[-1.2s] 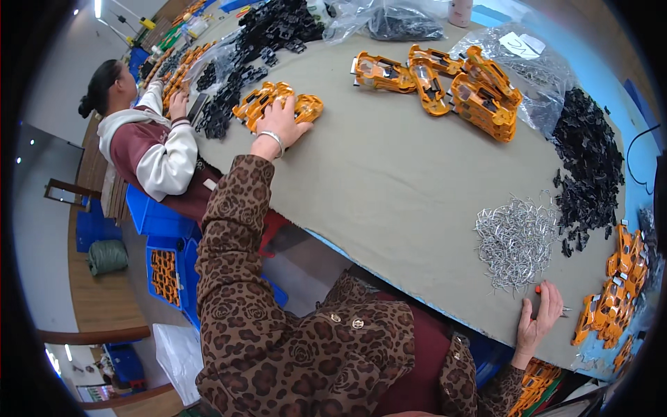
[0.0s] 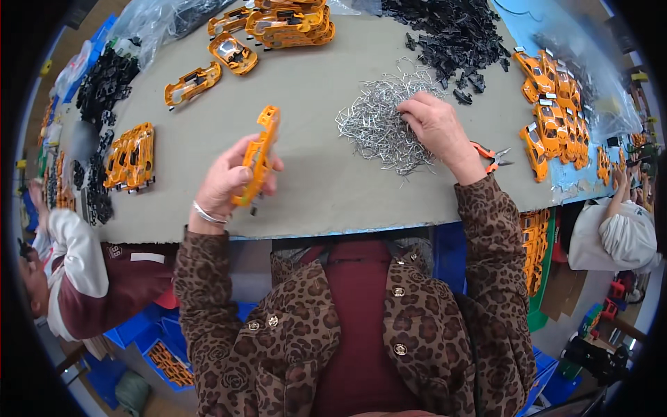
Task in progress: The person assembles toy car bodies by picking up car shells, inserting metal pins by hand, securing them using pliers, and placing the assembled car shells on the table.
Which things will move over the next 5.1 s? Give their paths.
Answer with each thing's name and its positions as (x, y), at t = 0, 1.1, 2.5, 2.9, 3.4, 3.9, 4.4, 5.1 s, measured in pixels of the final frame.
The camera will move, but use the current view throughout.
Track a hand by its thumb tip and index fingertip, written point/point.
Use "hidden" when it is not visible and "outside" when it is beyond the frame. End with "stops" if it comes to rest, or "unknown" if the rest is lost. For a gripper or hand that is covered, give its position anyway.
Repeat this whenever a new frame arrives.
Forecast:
orange toy car shell: (257, 156) (357, 154) (351, 158) (355, 161) (357, 161) (359, 161) (326, 169) (328, 177)
orange-handled pliers: (489, 158) (489, 158) (489, 158) (489, 158) (489, 158) (489, 158) (489, 158) (428, 113)
small metal pin: hidden hidden (396, 121) (362, 131) (364, 130) (366, 131) hidden hidden
left hand: (254, 167)/(272, 140) (362, 138)/(370, 122) (330, 123)/(356, 125) (355, 139)/(361, 127) (360, 145)/(364, 124) (361, 144)/(364, 120) (334, 135)/(341, 127) (347, 158)/(360, 155)
right hand: (407, 114)/(404, 109) (412, 118)/(412, 110) (405, 128)/(402, 119) (376, 137)/(372, 126) (380, 137)/(375, 127) (378, 139)/(377, 131) (431, 184)/(430, 141) (512, 95)/(454, 41)

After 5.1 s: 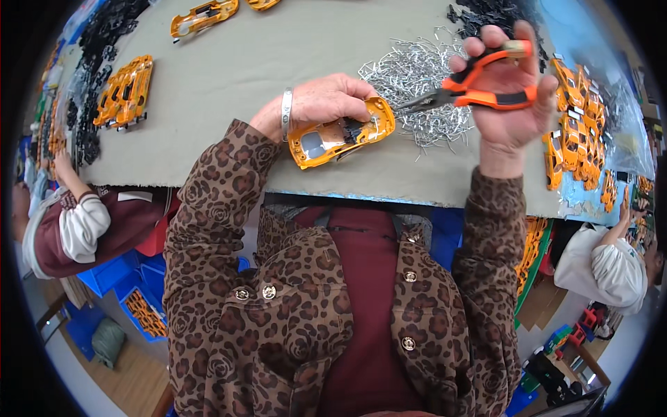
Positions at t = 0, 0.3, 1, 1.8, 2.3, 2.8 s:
orange toy car shell: (342, 133) (346, 137) (352, 135) (337, 126) (127, 84) (125, 72)
orange-handled pliers: (471, 88) (440, 88) (412, 117) (483, 147) (495, 157) (495, 157)
left hand: (367, 116)/(381, 116) (371, 118)/(385, 118) (374, 112)/(381, 114) (348, 109)/(364, 90) (124, 69)/(119, 62) (122, 53)/(126, 47)
right hand: (566, 98)/(521, 24) (540, 77)/(465, 28) (495, 145)/(446, 80) (467, 146)/(483, 121) (476, 151)/(493, 129) (479, 155)/(495, 132)

